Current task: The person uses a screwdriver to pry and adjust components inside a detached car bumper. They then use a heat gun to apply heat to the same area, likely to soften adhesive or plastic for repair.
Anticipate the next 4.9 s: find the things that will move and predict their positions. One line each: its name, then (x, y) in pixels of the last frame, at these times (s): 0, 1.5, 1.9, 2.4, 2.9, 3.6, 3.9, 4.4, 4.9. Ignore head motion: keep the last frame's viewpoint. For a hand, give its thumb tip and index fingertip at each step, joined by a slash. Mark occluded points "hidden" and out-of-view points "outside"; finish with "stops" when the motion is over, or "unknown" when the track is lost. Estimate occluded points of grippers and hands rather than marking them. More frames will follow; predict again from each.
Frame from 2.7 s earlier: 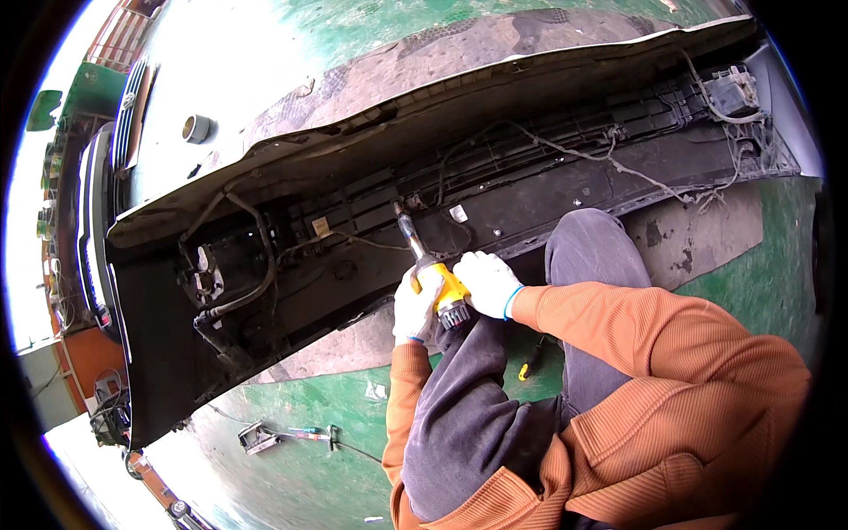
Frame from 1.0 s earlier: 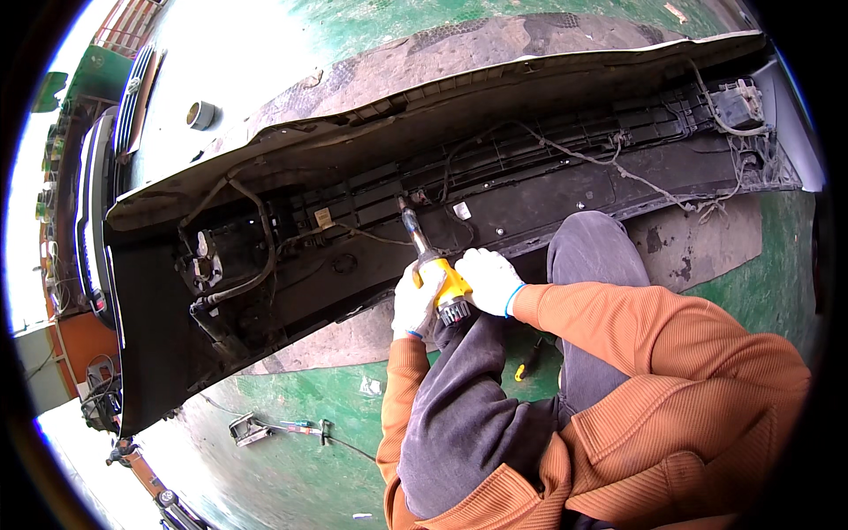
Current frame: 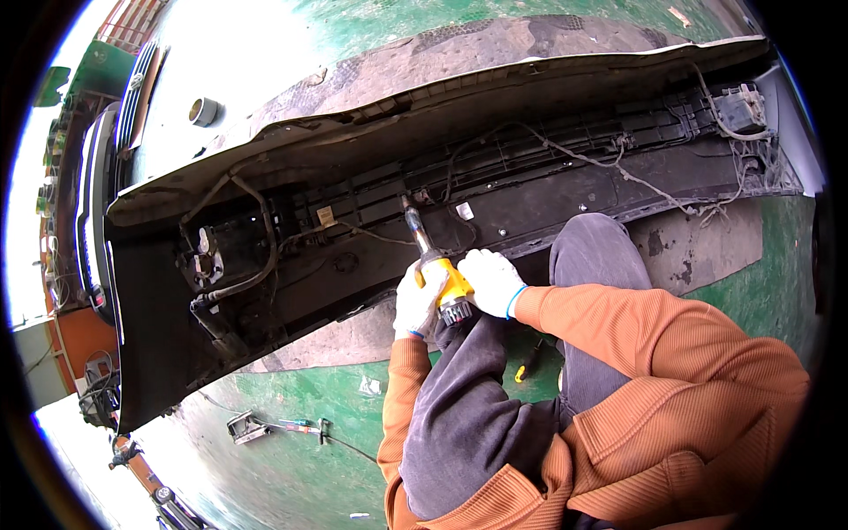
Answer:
yellow heat gun: (441, 274) (478, 171) (480, 171) (479, 172) (475, 173) (474, 173) (468, 150) (443, 126) (442, 127)
left hand: (443, 272)/(431, 258) (428, 268)/(423, 253) stops
right hand: (471, 288)/(465, 272) (489, 201)/(486, 203) (488, 200)/(489, 201) (490, 200)/(487, 202) (485, 208)/(481, 207) (486, 210)/(481, 208) (481, 167)/(478, 181) (452, 130)/(461, 149) (453, 131)/(460, 152)

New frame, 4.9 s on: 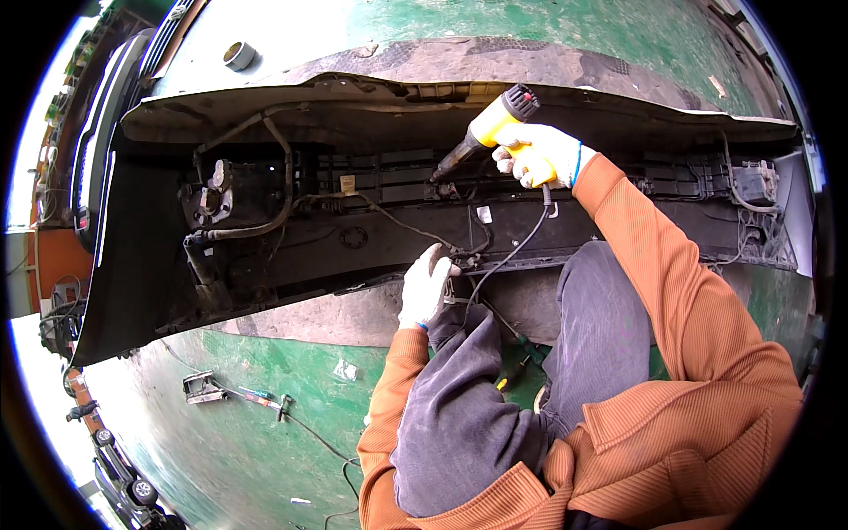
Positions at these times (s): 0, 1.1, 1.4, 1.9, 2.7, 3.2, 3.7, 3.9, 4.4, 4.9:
yellow heat gun: (493, 126) (492, 131) (492, 135) (494, 143) (497, 160) (505, 175) stops
right hand: (502, 132)/(503, 154) (502, 138)/(501, 160) (504, 149)/(504, 164) (506, 157)/(503, 175) (503, 187)/(503, 197) (508, 202)/(504, 211) (506, 203)/(503, 212) stops

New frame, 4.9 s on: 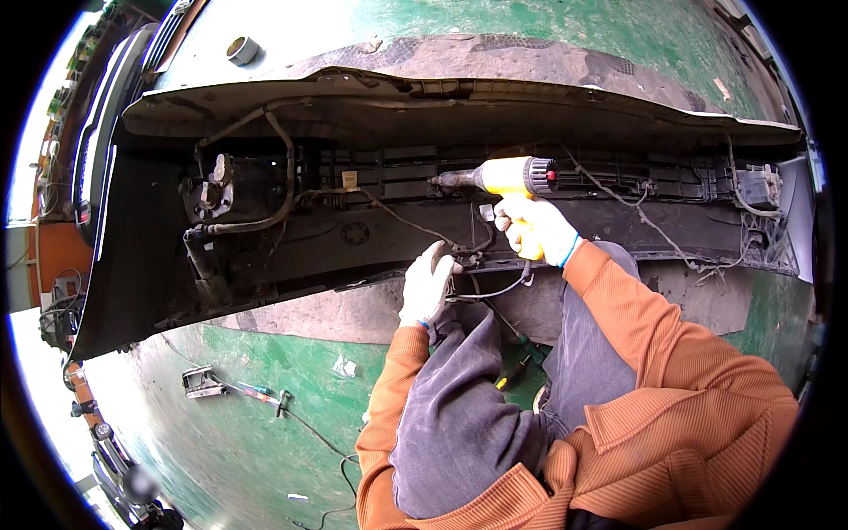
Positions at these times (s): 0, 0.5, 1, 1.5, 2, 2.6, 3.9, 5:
yellow heat gun: (504, 178) (506, 174) (508, 177) (508, 176) (506, 178) (505, 162) (498, 150) (507, 153)
right hand: (504, 205)/(502, 212) (511, 201)/(505, 210) (510, 205)/(506, 213) (510, 203)/(503, 212) (508, 205)/(504, 214) (517, 165)/(503, 184) (509, 149)/(500, 167) (518, 153)/(512, 172)

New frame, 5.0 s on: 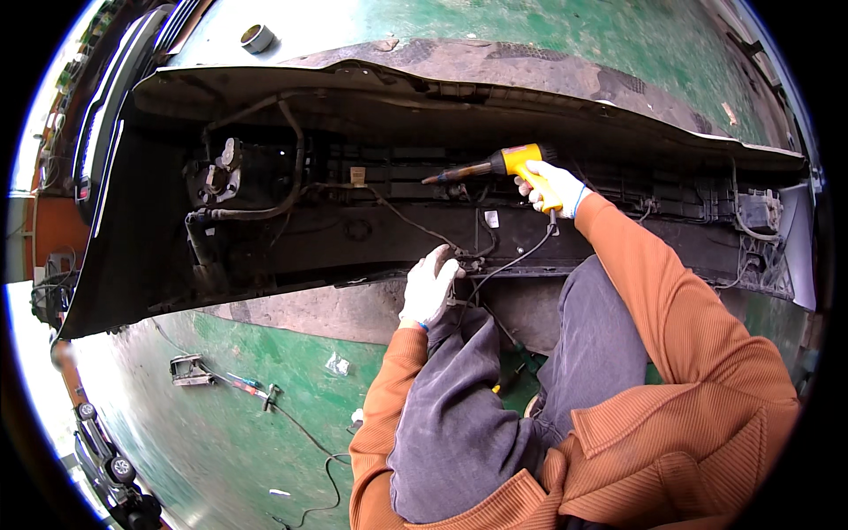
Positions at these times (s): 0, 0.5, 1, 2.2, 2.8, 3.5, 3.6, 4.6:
yellow heat gun: (515, 162) (535, 202) (528, 200) stops
right hand: (527, 162)/(519, 181) (538, 223)/(534, 230) (529, 222)/(530, 229) stops

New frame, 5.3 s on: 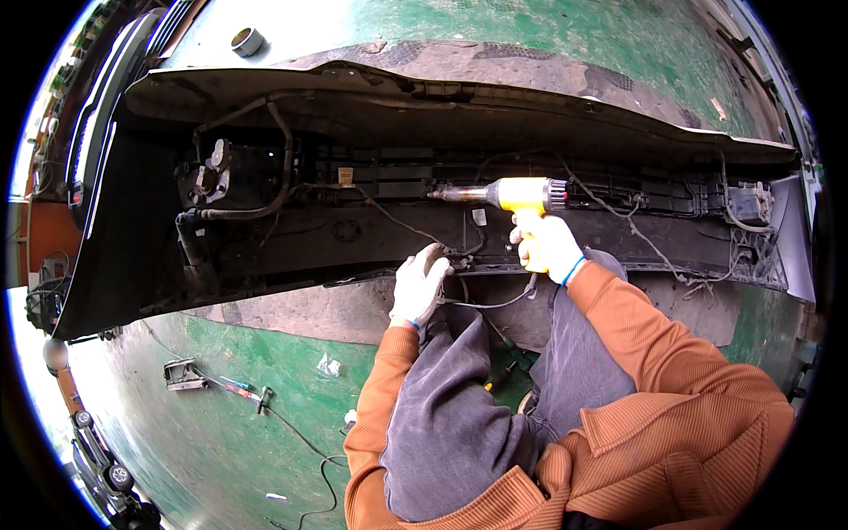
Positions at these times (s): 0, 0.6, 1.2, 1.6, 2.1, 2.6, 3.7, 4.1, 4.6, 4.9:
yellow heat gun: (515, 195) (504, 174) (480, 145) (479, 143) (479, 145) (488, 155) (476, 240) stops
right hand: (519, 220)/(518, 226) (512, 198)/(515, 210) (489, 165)/(490, 172) (488, 165)/(489, 170) (488, 165)/(490, 172) (498, 179)/(500, 185) (489, 277)/(492, 245) stops

